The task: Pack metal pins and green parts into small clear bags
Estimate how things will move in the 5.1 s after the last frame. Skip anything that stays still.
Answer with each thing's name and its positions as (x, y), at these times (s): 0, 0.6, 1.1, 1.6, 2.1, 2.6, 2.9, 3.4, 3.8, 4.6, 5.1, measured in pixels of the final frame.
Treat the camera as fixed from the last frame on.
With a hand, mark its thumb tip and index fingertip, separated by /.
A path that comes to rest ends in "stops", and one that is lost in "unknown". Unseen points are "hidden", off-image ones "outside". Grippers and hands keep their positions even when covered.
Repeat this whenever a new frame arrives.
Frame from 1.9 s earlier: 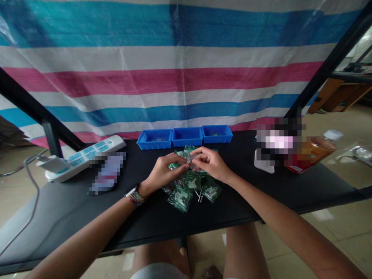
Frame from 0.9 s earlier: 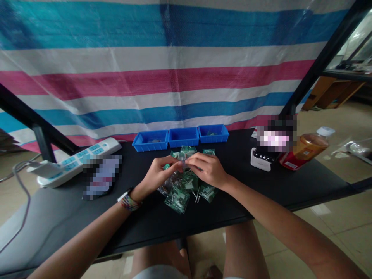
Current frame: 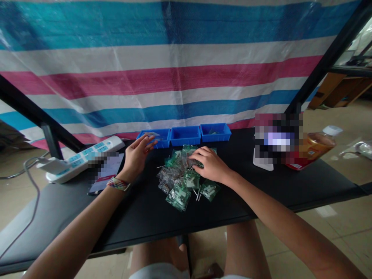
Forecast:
small clear bag of metal pins: (189, 159) (190, 154) (184, 159) (184, 159) (180, 156) (158, 138) (152, 136) hidden hidden hidden hidden
small clear bag of metal pins: hidden hidden hidden hidden hidden hidden hidden (195, 157) (194, 152) (190, 155) (185, 162)
left hand: (150, 138)/(150, 135) (176, 155)/(178, 149) (185, 163)/(181, 167) (183, 157)/(185, 168) (183, 159)/(182, 159) (157, 140)/(153, 140) (151, 138)/(147, 137) (151, 140)/(144, 131) (159, 144)/(159, 135) (182, 160)/(183, 160) (186, 162)/(182, 166)
right hand: (193, 165)/(188, 161) (195, 152)/(192, 155) (186, 165)/(187, 161) (191, 161)/(184, 162) (195, 160)/(182, 158) (199, 156)/(190, 153) (198, 157)/(191, 154) (197, 161)/(194, 156) (198, 152)/(196, 148) (194, 151)/(195, 149) (185, 165)/(187, 162)

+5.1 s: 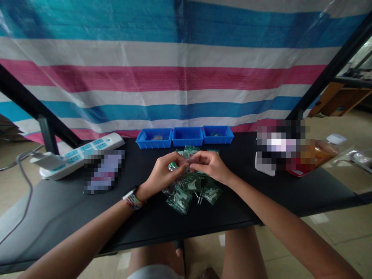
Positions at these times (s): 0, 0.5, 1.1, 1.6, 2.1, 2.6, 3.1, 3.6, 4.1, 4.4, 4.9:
small clear bag of metal pins: (188, 163) (187, 160) (188, 156) (185, 158) (163, 141) (158, 138) hidden hidden hidden hidden hidden
small clear bag of green parts: hidden hidden hidden hidden hidden (208, 157) (196, 152) (189, 159) (186, 157) (186, 156) (189, 160)
left hand: (190, 163)/(185, 167) (187, 161)/(185, 175) (188, 160)/(184, 167) (184, 156)/(183, 172) (163, 141)/(164, 144) (150, 139)/(154, 139) (182, 159)/(181, 155) (189, 165)/(182, 170) (178, 151)/(182, 170) (185, 159)/(184, 159) (187, 162)/(184, 161)
right hand: (189, 167)/(190, 163) (191, 166)/(188, 166) (191, 163)/(190, 153) (191, 165)/(189, 167) (212, 151)/(206, 144) (208, 157)/(207, 152) (203, 148)/(199, 151) (190, 164)/(192, 162) (196, 160)/(192, 161) (196, 161)/(188, 158) (190, 167)/(192, 160)

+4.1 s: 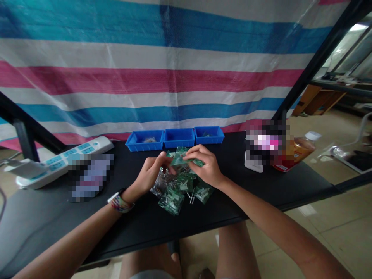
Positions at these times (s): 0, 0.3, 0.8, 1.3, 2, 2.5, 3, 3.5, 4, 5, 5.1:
small clear bag of green parts: (177, 159) (177, 158) (180, 161) (218, 126) (212, 134) stops
small clear bag of metal pins: hidden hidden hidden hidden hidden hidden (183, 157) (181, 163) stops
left hand: (169, 153)/(174, 172) (177, 161)/(176, 161) (178, 164)/(176, 163) (175, 166)/(179, 164) (176, 167)/(180, 162) (177, 167)/(180, 162) (177, 165)/(179, 158) (179, 167)/(178, 170) (179, 166)/(177, 170) (180, 162)/(177, 168) (179, 162)/(176, 167)
right hand: (187, 161)/(184, 162) (188, 162)/(179, 159) (181, 168)/(183, 161) (214, 134)/(215, 126) (186, 162)/(180, 155) (190, 162)/(182, 155) (188, 155)/(184, 153) (182, 163)/(185, 166) (180, 167)/(182, 166) (186, 164)/(178, 162) (187, 164)/(179, 162)

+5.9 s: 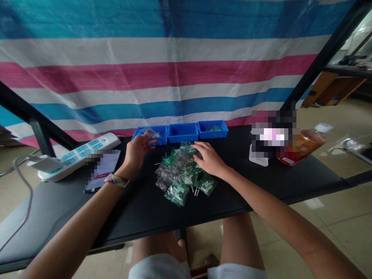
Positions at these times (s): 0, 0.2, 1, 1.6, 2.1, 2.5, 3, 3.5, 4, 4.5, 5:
small clear bag of green parts: hidden hidden (186, 152) (182, 154) (184, 152) (206, 129) hidden hidden hidden hidden hidden
left hand: (146, 135)/(150, 136) (150, 135)/(149, 137) (182, 159)/(181, 157) (179, 156)/(173, 172) (182, 158)/(177, 164) (179, 159)/(182, 157) (180, 162)/(183, 157) (179, 160)/(181, 158) (182, 158)/(180, 152) (182, 157)/(176, 166) (179, 154)/(179, 159)
right hand: (195, 155)/(190, 148) (193, 157)/(189, 149) (188, 156)/(185, 149) (188, 158)/(188, 157) (189, 155)/(186, 142) (210, 130)/(213, 129) (202, 140)/(197, 136) (187, 155)/(189, 157) (187, 152)/(189, 154) (184, 157)/(188, 155) (189, 157)/(182, 159)

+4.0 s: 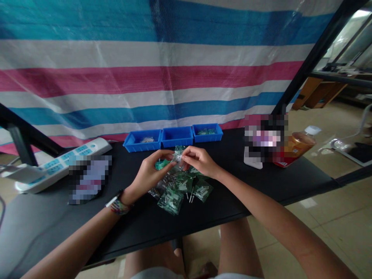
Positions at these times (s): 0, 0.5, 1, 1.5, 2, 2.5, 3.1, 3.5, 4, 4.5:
small clear bag of metal pins: (178, 157) (176, 158) (174, 158) (177, 157) (148, 138) hidden hidden hidden hidden hidden
small clear bag of parts: hidden hidden hidden hidden hidden hidden (183, 157) (179, 163) (176, 162) (177, 161)
left hand: (176, 163)/(174, 157) (175, 162)/(170, 172) (173, 159)/(173, 164) (174, 162)/(175, 159) (145, 141)/(146, 140) (145, 144)/(149, 142) (163, 155)/(165, 153) (177, 168)/(178, 164) (172, 161)/(170, 165) (173, 162)/(171, 164)
right hand: (181, 157)/(183, 159) (178, 162)/(182, 159) (183, 162)/(176, 165) (180, 159)/(181, 153) (192, 156)/(184, 154) (185, 165)/(179, 161) (187, 154)/(183, 154) (177, 164)/(183, 163) (180, 163)/(184, 161) (181, 160)/(184, 160)

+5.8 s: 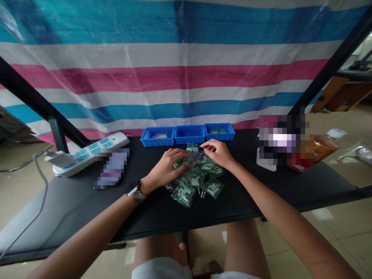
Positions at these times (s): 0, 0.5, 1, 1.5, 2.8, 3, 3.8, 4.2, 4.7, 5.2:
small clear bag of metal pins: hidden hidden (191, 155) (190, 156) (160, 137) (161, 137) hidden hidden hidden hidden
left hand: (188, 163)/(192, 157) (188, 163)/(192, 156) (188, 161)/(191, 159) (186, 160)/(189, 152) (154, 135)/(152, 135) (157, 139)/(156, 136) (191, 164)/(190, 160) (185, 156)/(184, 157) (187, 155)/(185, 162) (187, 158)/(185, 161)
right hand: (205, 149)/(201, 149) (204, 148)/(201, 150) (194, 155)/(191, 152) (194, 156)/(194, 156) (211, 161)/(208, 160) (209, 157)/(208, 160) (198, 160)/(190, 152) (196, 159)/(193, 153) (196, 157)/(198, 158) (195, 156)/(199, 155)

